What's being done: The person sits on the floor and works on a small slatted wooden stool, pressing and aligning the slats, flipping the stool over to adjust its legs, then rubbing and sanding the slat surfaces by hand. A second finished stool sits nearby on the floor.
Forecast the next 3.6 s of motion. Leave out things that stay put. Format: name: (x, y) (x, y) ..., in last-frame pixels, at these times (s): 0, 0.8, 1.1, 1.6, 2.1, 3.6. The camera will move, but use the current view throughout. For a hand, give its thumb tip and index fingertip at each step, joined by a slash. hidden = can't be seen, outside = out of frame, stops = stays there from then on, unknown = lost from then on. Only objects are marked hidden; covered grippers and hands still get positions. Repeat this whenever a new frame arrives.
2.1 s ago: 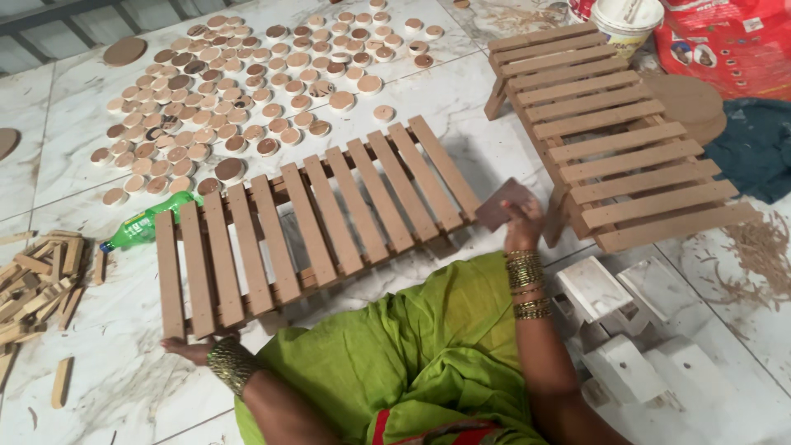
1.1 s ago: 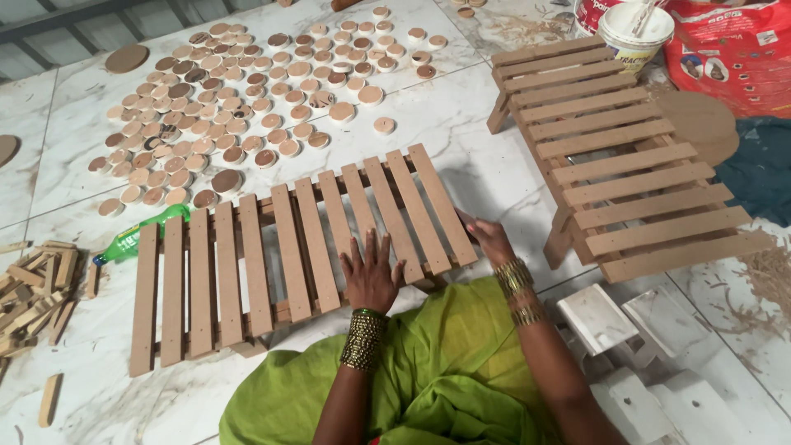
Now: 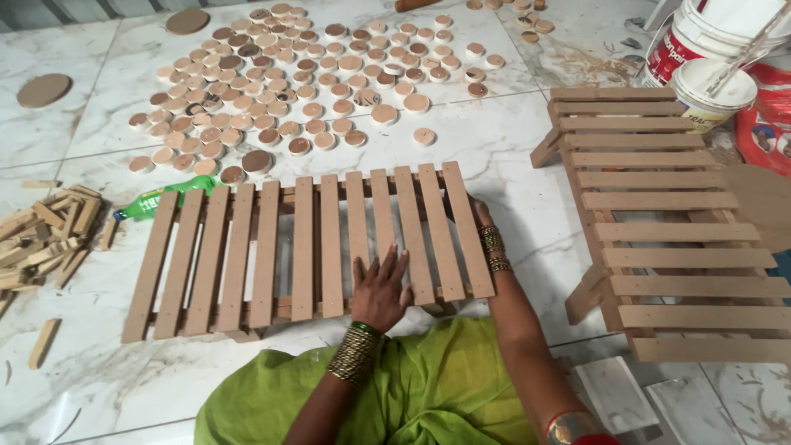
slatted wooden stool: (315, 250) (278, 269) (260, 286) (232, 314) (216, 302) outside
piece of brown sandpaper: (473, 208) hidden hidden (460, 259) (449, 263) (508, 257)
left hand: (411, 284)/(403, 249) (364, 301)/(373, 262) (369, 297)/(375, 257) (258, 291)/(203, 310) (205, 281)/(238, 266) (77, 237)/(102, 229)
right hand: (454, 175)/(443, 190) (434, 223)/(409, 234) (445, 242)/(422, 243) (449, 249)/(459, 236) (418, 270)/(443, 232) (507, 239)/(518, 233)

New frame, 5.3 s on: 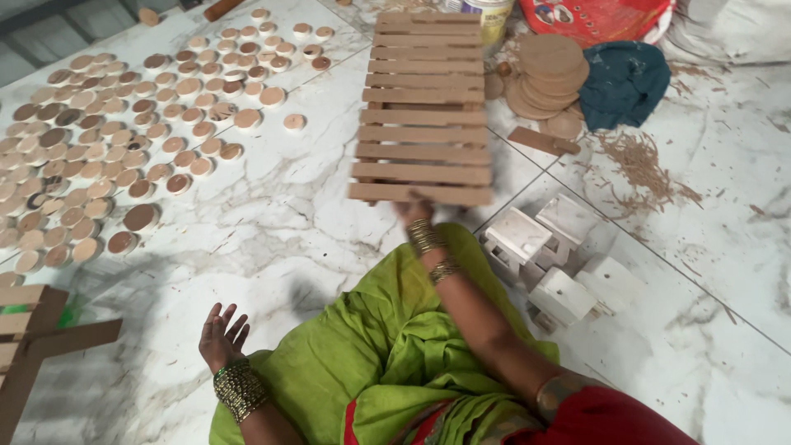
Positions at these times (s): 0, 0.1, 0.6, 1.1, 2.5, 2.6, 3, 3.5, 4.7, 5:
slatted wooden stool: (424, 109) (402, 113) (389, 119) (387, 119) (297, 219) stops
piece of brown sandpaper: hidden hidden (411, 156) (397, 177) (248, 313) (253, 304) (249, 329) (183, 245) (268, 254) (234, 210)
left hand: (214, 308)/(217, 294) (210, 314)/(213, 300) (289, 269)/(289, 257) (388, 182)/(388, 189) (243, 306)/(208, 292) (276, 302)/(241, 279) (264, 326)/(222, 308) (205, 235)/(159, 219) (297, 258)/(266, 231) (266, 210)/(234, 186)
right hand: (409, 176)/(408, 170) (356, 190)/(355, 186) (416, 168)/(416, 151) (397, 185)/(403, 157) (256, 313)/(222, 301) (265, 274)/(235, 259) (339, 220)/(329, 184) (346, 222)/(336, 188) (336, 221)/(327, 184) (338, 220)/(328, 185)

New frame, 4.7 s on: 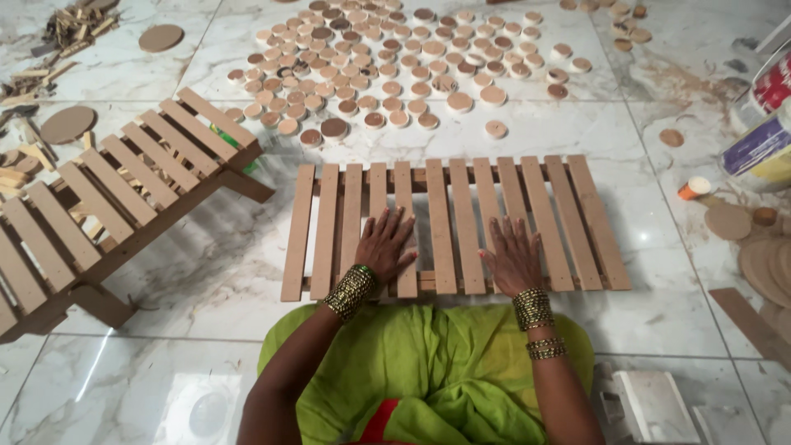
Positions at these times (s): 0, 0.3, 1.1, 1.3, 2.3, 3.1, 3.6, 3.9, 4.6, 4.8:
piece of brown sandpaper: (402, 231) (404, 179) (369, 247) (372, 260) (337, 245) (367, 170) (396, 200) (416, 265) (414, 288) (413, 292)
left hand: (421, 252)/(414, 212) (427, 195)/(418, 160) (384, 260)/(380, 225) (373, 276)/(367, 240) (363, 253)/(342, 215) (391, 167)/(361, 136) (423, 208)/(405, 170) (434, 287)/(423, 240) (409, 286)/(420, 260) (398, 279)/(386, 249)
right hand: (475, 247)/(491, 211) (477, 248)/(491, 212) (475, 241)/(490, 205) (476, 240)/(490, 205) (477, 241)/(491, 206) (478, 244)/(492, 209) (472, 236)/(489, 201) (472, 236)/(488, 201) (471, 239)/(487, 203) (431, 284)/(436, 245)

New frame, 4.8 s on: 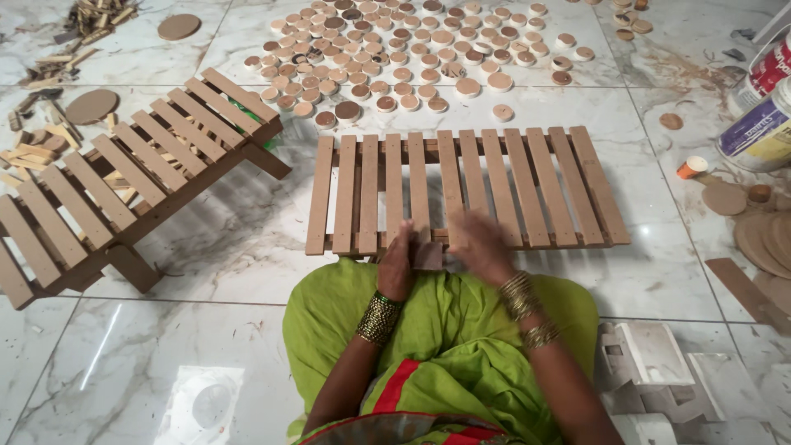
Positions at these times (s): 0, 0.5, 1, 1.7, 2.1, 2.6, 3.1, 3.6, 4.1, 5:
piece of brown sandpaper: (428, 255) (430, 240) (437, 205) (427, 138) (441, 196) (479, 230) (484, 218) (469, 159) (471, 177) (473, 240)
left hand: (413, 244)/(403, 213) (415, 249)/(395, 222) (413, 260)/(419, 231) (421, 249)/(421, 223) (421, 248)/(416, 221) (422, 247)/(420, 220) (426, 258)/(421, 226) (428, 263)/(422, 227) (429, 258)/(422, 223) (431, 254)/(423, 220)
right hand: (444, 247)/(449, 212) (454, 245)/(441, 228) (452, 211)/(441, 194) (430, 132)/(427, 124) (455, 193)/(443, 181) (509, 239)/(479, 222) (501, 222)/(481, 198) (477, 150)/(467, 136) (476, 173)/(477, 153) (478, 205)/(485, 178)

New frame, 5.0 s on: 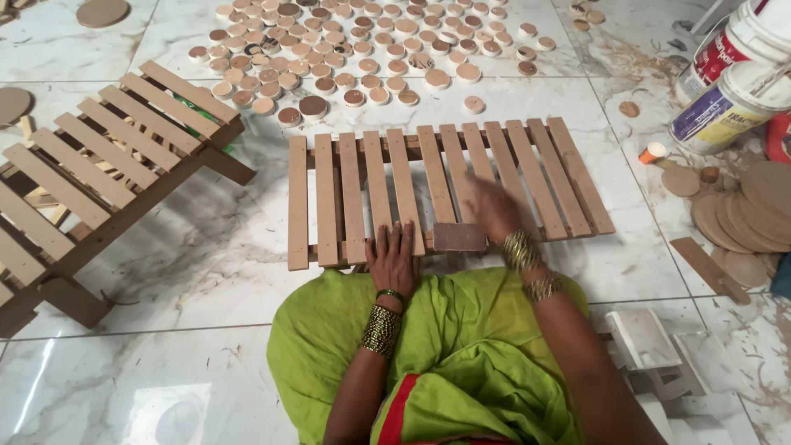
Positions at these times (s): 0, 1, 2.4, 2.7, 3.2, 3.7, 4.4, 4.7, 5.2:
piece of brown sandpaper: (460, 237) (430, 139) (458, 148) (466, 131) (504, 194) (529, 210) (531, 131) (563, 160) (548, 230)
right hand: (463, 201)/(468, 173) (403, 156)/(412, 123) (437, 165)/(448, 130) (447, 151)/(455, 117) (489, 224)/(494, 184) (516, 239)/(525, 200) (506, 143)/(520, 115) (540, 177)/(553, 145) (519, 252)/(539, 214)

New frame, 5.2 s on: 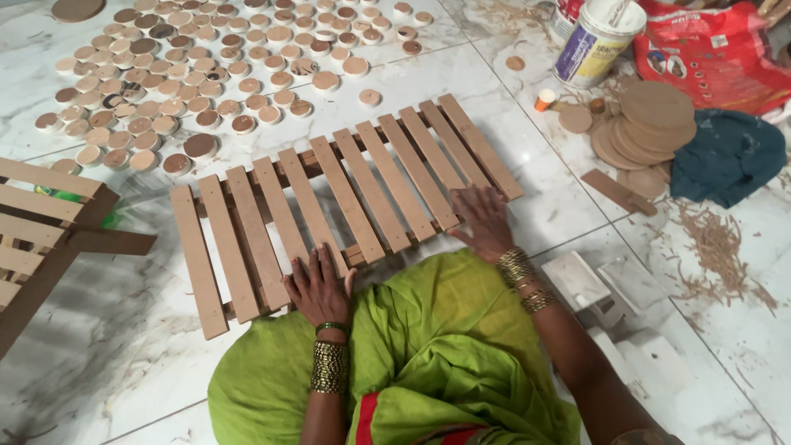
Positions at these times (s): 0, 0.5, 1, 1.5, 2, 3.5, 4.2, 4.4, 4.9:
piece of brown sandpaper: (465, 203) (353, 240) (375, 246) (299, 273) (195, 269) (436, 128) (289, 214) (272, 267) (255, 238)
left hand: (353, 269)/(320, 245) (283, 276)/(248, 261) (196, 304)/(170, 307) (190, 317)/(206, 294) (182, 326)/(198, 285) (176, 324)/(193, 292) (177, 315)/(192, 287) (176, 311)/(200, 283) (195, 317)/(206, 288)
right hand: (446, 232)/(453, 190) (342, 285)/(342, 232) (395, 245)/(369, 235) (324, 271)/(294, 254) (203, 262)/(165, 253) (434, 129)/(433, 109) (312, 209)/(269, 197) (296, 259)/(252, 257) (259, 247)/(246, 224)

